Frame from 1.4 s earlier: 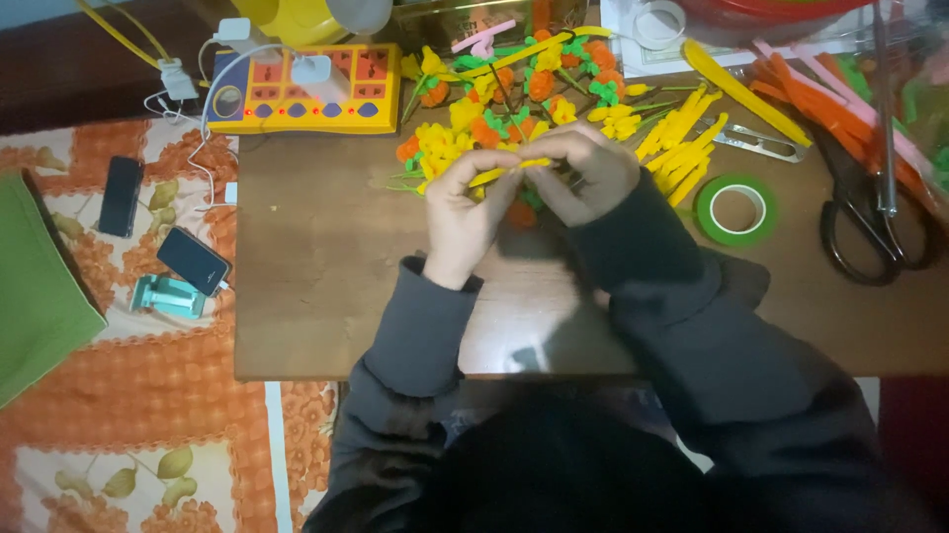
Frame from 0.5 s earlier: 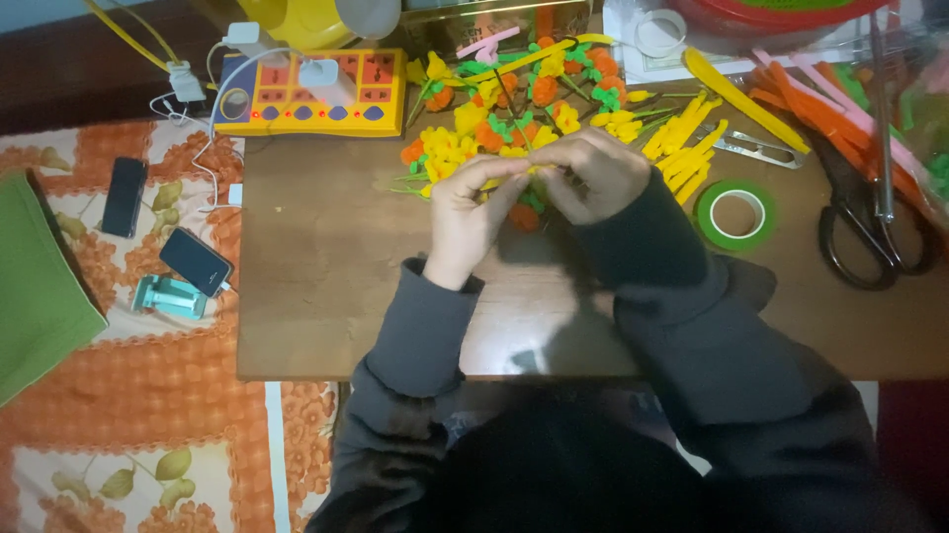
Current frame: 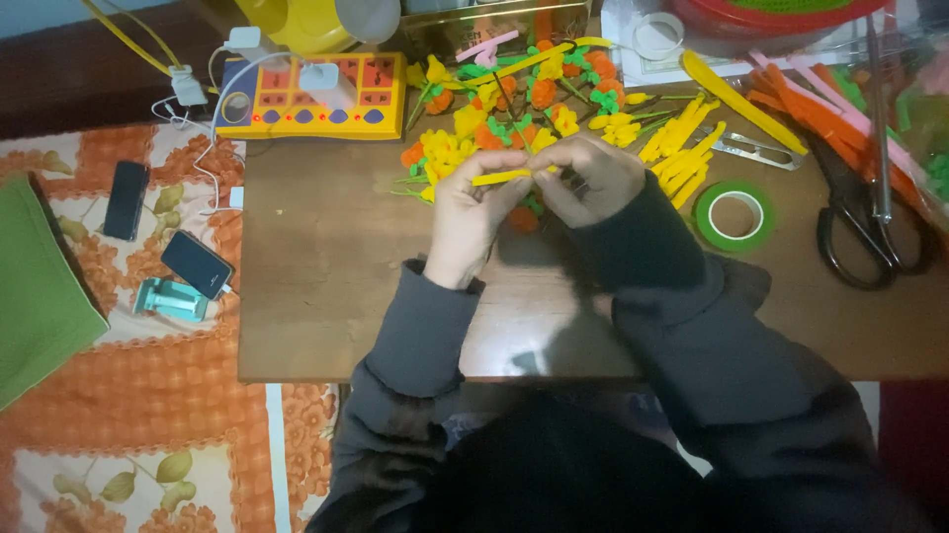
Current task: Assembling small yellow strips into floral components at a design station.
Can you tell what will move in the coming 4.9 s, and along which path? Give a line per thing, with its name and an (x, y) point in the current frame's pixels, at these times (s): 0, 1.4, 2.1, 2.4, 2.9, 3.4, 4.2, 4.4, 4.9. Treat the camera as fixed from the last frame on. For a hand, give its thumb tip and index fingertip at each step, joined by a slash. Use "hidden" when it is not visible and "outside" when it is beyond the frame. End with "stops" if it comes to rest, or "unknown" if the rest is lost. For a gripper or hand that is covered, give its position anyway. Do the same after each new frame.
yellow pipe cleaner flower piece: (520, 173) (500, 174) (503, 160) (511, 168) (516, 168) stops
left hand: (527, 178)/(517, 149) (520, 170)/(525, 164) (525, 162)/(524, 153) (520, 168)/(523, 160) (522, 171)/(521, 163) stops

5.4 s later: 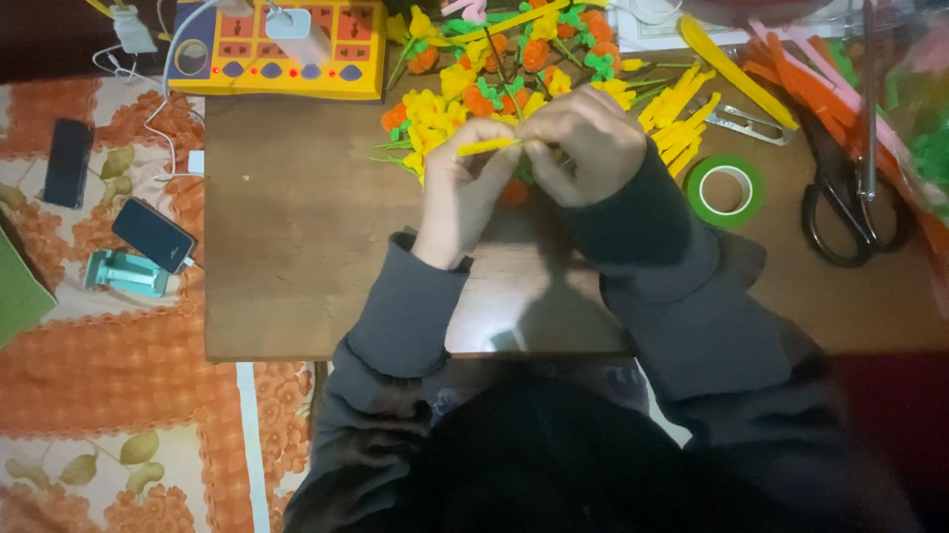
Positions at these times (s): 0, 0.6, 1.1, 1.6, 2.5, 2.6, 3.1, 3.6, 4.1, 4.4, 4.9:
yellow pipe cleaner flower piece: (497, 144) (487, 154) (510, 134) (523, 131) (528, 122) (530, 122) (533, 122) (519, 123) (505, 120) (509, 126) (511, 126)
left hand: (519, 148)/(520, 145) (513, 144)/(513, 148) (510, 134)/(512, 132) (516, 137)/(519, 132) (519, 143)/(522, 143) (516, 143)/(521, 142) (519, 137)/(518, 119) (506, 130)/(510, 109) (499, 129)/(505, 118) (513, 133)/(513, 126) (516, 135)/(516, 130)
right hand: (525, 141)/(515, 140) (523, 148)/(510, 143) (520, 141)/(517, 113) (524, 134)/(521, 116) (532, 142)/(535, 136) (539, 136)/(542, 143) (538, 138)/(539, 134) (534, 141)/(524, 135) (523, 142)/(516, 129) (523, 137)/(515, 119) (525, 137)/(518, 122)

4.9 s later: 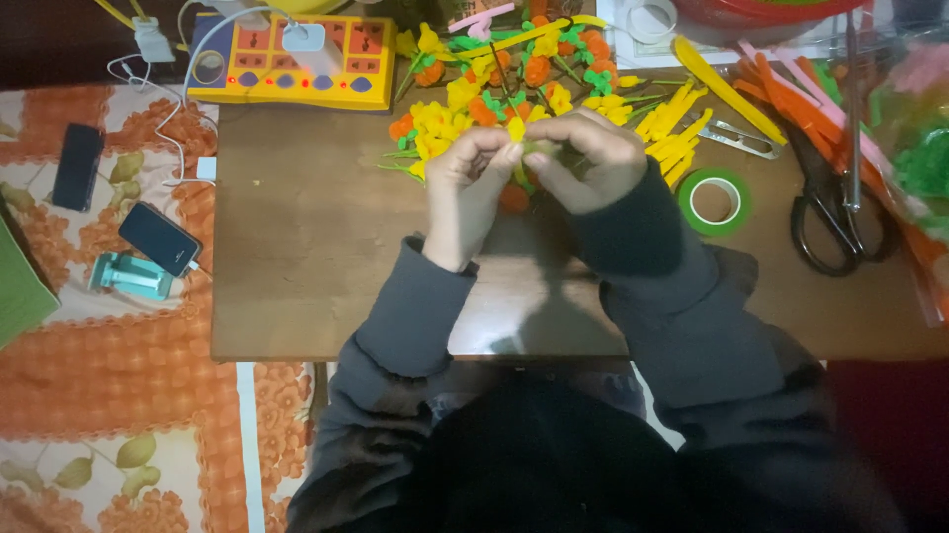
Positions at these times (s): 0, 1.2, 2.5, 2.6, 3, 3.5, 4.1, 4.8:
yellow pipe cleaner flower piece: (516, 136) (534, 143) (520, 134) (522, 135) (531, 137) (535, 145) (526, 138) (518, 137)
left hand: (520, 145)/(520, 140) (527, 149)/(541, 139) (518, 145)/(522, 152) (519, 147)/(525, 143) (524, 155)/(528, 140) (524, 155)/(525, 157) (526, 154)/(530, 154) (519, 151)/(518, 149)
right hand: (529, 147)/(523, 132) (547, 141)/(540, 127) (550, 135)/(543, 115) (536, 146)/(542, 118) (538, 146)/(541, 129) (540, 151)/(523, 126) (547, 138)/(537, 103) (534, 139)/(523, 137)

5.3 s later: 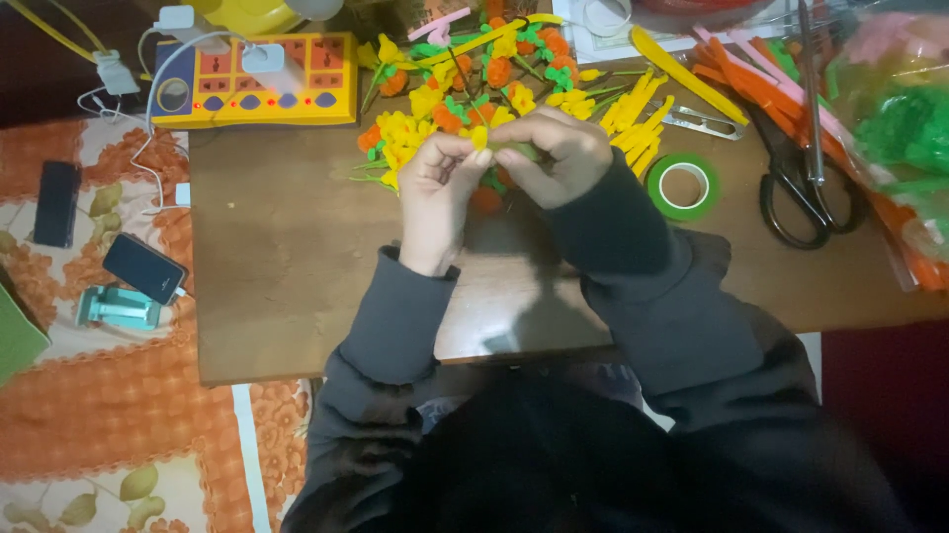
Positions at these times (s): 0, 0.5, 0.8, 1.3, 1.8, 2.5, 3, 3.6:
yellow pipe cleaner flower piece: (479, 141) (494, 147) (496, 150) (489, 149) (498, 153) (499, 148) (492, 143) (492, 141)
left hand: (484, 152)/(480, 148) (496, 161)/(485, 160) (497, 164)/(487, 163) (493, 163)/(485, 158) (503, 163)/(493, 163) (502, 166)/(510, 155) (489, 153)/(497, 149) (491, 158)/(492, 145)
right hand: (498, 146)/(486, 137) (503, 145)/(494, 121) (498, 150)/(486, 135) (489, 153)/(485, 125) (482, 158)/(476, 144) (503, 147)/(501, 131) (503, 151)/(503, 105) (499, 142)/(500, 132)

